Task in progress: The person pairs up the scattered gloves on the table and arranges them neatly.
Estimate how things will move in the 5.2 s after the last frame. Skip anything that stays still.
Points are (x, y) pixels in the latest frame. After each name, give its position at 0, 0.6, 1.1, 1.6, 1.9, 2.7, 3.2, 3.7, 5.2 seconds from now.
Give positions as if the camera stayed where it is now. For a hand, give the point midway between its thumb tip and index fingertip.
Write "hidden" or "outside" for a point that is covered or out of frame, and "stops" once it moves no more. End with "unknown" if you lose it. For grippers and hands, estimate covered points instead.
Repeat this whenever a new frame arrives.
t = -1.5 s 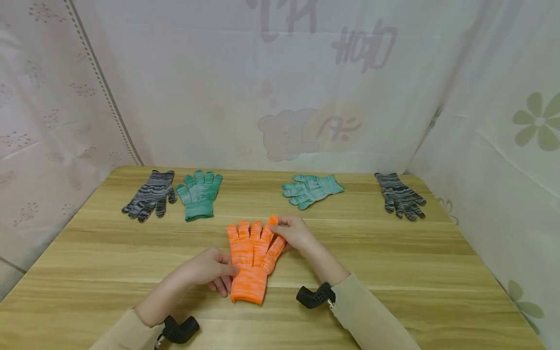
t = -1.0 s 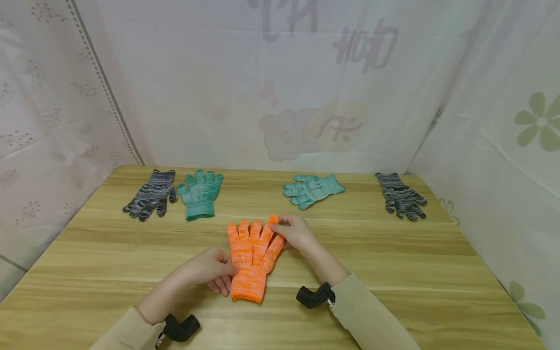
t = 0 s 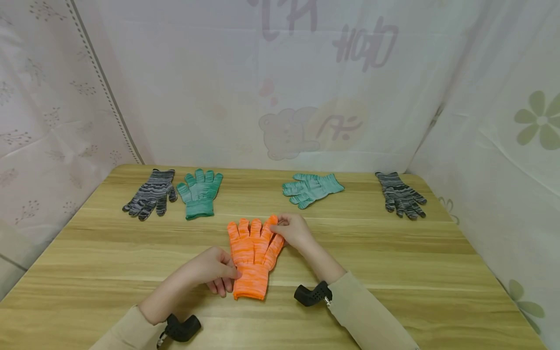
right hand: (281, 226) (277, 220) (275, 217) (271, 216) (270, 215) (263, 223) (262, 228) (255, 220) (272, 218)

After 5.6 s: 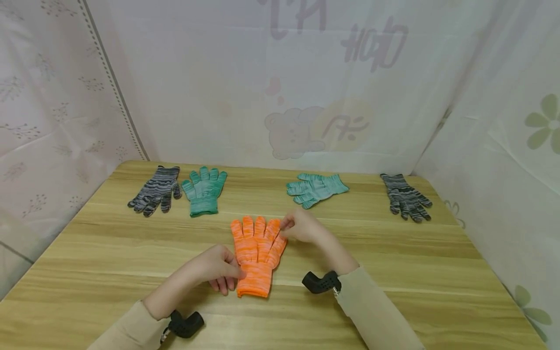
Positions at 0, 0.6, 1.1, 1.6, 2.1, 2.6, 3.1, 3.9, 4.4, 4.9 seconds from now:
left hand: (252, 279) (251, 281) (251, 279) (252, 278) (253, 275) (251, 277) (251, 276) (246, 258) (235, 229) (215, 204)
right hand: (289, 232) (290, 240) (288, 239) (288, 238) (288, 238) (289, 238) (288, 238) (291, 227) (281, 210) (270, 196)

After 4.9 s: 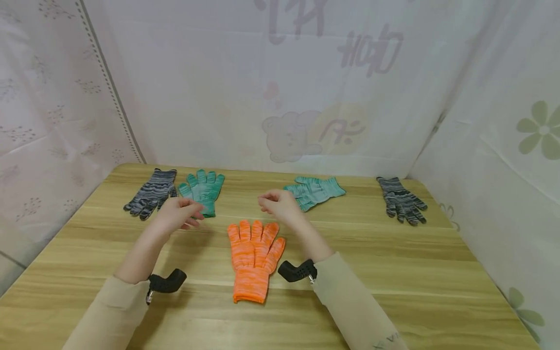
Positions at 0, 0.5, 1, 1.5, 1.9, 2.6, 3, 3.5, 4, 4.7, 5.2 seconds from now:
left hand: (213, 207) (202, 189) (197, 181) (193, 182) (190, 182) (192, 186) (192, 187) (193, 192) (191, 195) (197, 195) (204, 195)
right hand: (268, 199) (259, 191) (251, 186) (242, 188) (234, 192) (230, 196) (228, 197) (227, 197) (225, 199) (221, 205) (229, 202)

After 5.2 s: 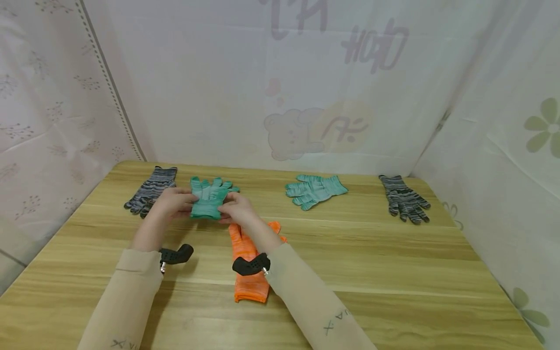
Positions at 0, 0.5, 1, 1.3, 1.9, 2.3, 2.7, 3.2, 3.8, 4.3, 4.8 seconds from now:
green knit glove: (210, 198) (215, 197) (222, 198) (226, 198) (236, 199) (248, 203) (256, 205) (267, 208) (283, 211) (295, 214) (308, 222)
left hand: (205, 194) (210, 191) (215, 191) (219, 192) (229, 193) (240, 196) (249, 199) (259, 199) (275, 203) (288, 207) (303, 216)
right hand: (230, 201) (238, 196) (245, 196) (248, 197) (260, 198) (272, 202) (281, 205) (294, 205) (308, 205) (319, 206) (332, 216)

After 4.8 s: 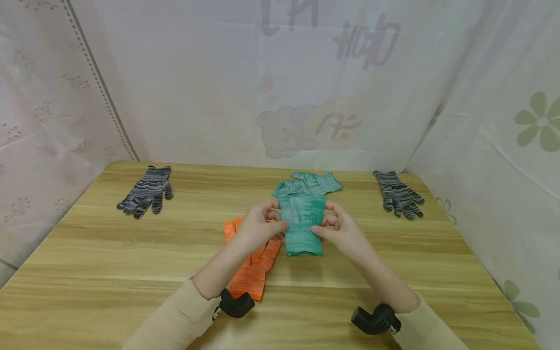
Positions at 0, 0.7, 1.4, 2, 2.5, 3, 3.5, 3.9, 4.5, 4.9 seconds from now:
green knit glove: (303, 220) (320, 238) (319, 249) (318, 255) stops
left hand: (297, 214) (313, 233) (312, 243) (313, 251) (312, 255) (311, 257) (312, 264) (311, 266) (311, 260) (318, 255)
right hand: (326, 214) (342, 231) (341, 241) (342, 254) (343, 258) (344, 259) (345, 263) (345, 264) (348, 261) (344, 249)

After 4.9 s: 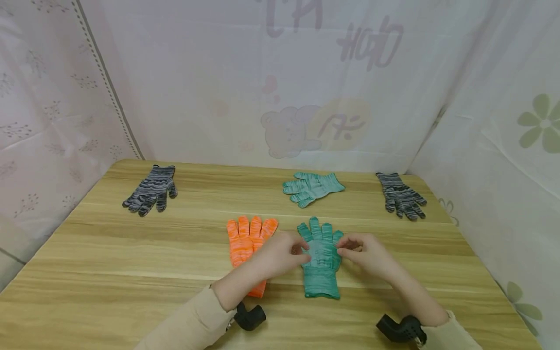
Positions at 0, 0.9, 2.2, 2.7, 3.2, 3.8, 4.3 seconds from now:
left hand: (320, 254) (326, 289) (327, 285) (329, 275) (327, 247) (308, 195) (291, 180)
right hand: (345, 249) (341, 252) (344, 251) (344, 245) (351, 223) (358, 193) (359, 181)

